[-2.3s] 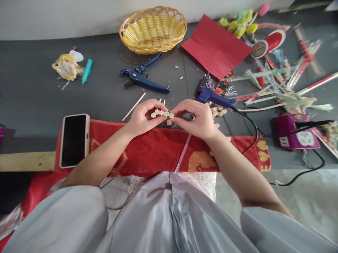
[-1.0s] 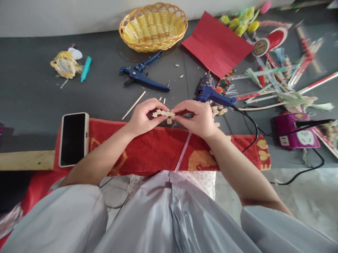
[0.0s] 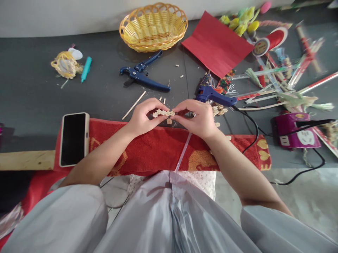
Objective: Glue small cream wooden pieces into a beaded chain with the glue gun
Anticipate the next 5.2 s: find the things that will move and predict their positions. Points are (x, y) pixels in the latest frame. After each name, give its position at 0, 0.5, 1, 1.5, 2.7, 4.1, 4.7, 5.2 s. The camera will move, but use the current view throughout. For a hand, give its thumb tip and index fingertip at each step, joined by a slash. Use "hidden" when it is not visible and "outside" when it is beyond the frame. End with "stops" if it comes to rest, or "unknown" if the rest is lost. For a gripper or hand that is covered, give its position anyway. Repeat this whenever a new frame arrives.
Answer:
left hand: (171, 117)/(168, 112) (170, 116)/(169, 112) (170, 117)/(168, 112) (169, 117)/(168, 112) (170, 117)/(168, 112) (163, 116)/(165, 112) stops

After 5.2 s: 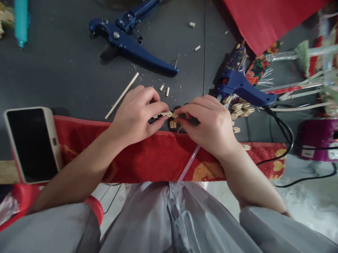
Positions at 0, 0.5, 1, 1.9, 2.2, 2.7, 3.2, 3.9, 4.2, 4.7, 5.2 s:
chain of cream wooden pieces: (163, 115) (164, 114) (163, 114) (163, 114) (163, 113) (164, 112) (163, 111) (162, 108) (157, 105) stops
small cream wooden piece: (174, 115) (176, 114) (175, 114) (176, 114) (176, 113) (180, 113) (180, 114) (181, 110) (179, 109) stops
left hand: (167, 115)/(167, 112) (168, 115)/(168, 113) (167, 115)/(168, 113) (167, 116)/(167, 113) (167, 115)/(169, 113) (169, 114)/(168, 110) (167, 115)/(168, 111) (167, 111)/(167, 107) (160, 107)/(161, 104) (143, 102)/(163, 102) (138, 98)/(151, 104)
right hand: (177, 114)/(175, 116) (177, 115)/(175, 117) (176, 114)/(175, 116) (177, 114)/(175, 116) (179, 113)/(175, 115) (176, 117)/(178, 114) (175, 118)/(177, 112) (177, 115)/(180, 111) stops

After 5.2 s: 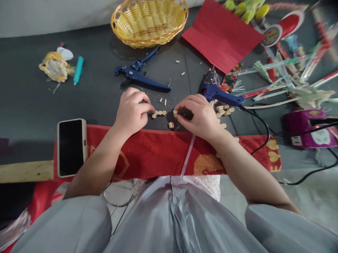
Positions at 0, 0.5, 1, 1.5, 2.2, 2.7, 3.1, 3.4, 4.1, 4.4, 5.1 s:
left hand: (145, 108)/(155, 112) (145, 115)/(147, 121) (157, 114)/(160, 110) (165, 117)/(166, 115) (167, 116)/(168, 114) (167, 117)/(169, 113) (167, 117)/(171, 111) (167, 116)/(167, 108) (166, 117)/(168, 113) stops
right hand: (177, 114)/(175, 113) (177, 114)/(175, 112) (175, 114)/(173, 114) (171, 116)/(170, 116) stops

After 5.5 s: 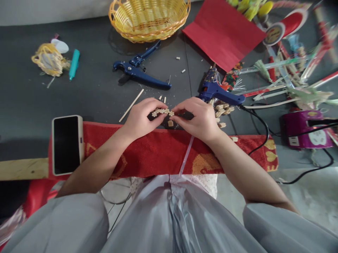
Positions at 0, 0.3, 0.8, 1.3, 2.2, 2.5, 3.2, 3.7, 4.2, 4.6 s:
chain of cream wooden pieces: (161, 111) (161, 113) (162, 114) (162, 114) (162, 114) (161, 112) (162, 110) (157, 108) (156, 105) (156, 105)
small cream wooden piece: (172, 114) (172, 114) (172, 113) (172, 113) (173, 113) (173, 111) (165, 137) (170, 128) (172, 124) (172, 124)
left hand: (164, 114)/(166, 110) (165, 114)/(165, 111) (165, 115)/(165, 112) (164, 115)/(166, 112) (164, 114)/(167, 112) (164, 114)/(166, 111) (159, 115)/(166, 110) (160, 110)/(164, 106) (161, 106)/(162, 103) (160, 106)/(162, 103)
right hand: (170, 116)/(172, 114) (170, 116)/(173, 115) (170, 116)/(173, 115) (171, 115)/(174, 113) (171, 116)/(173, 113) (172, 114)/(174, 112) (166, 139)/(164, 138) (171, 132)/(169, 130) (175, 128)/(173, 125) (174, 128)/(174, 124)

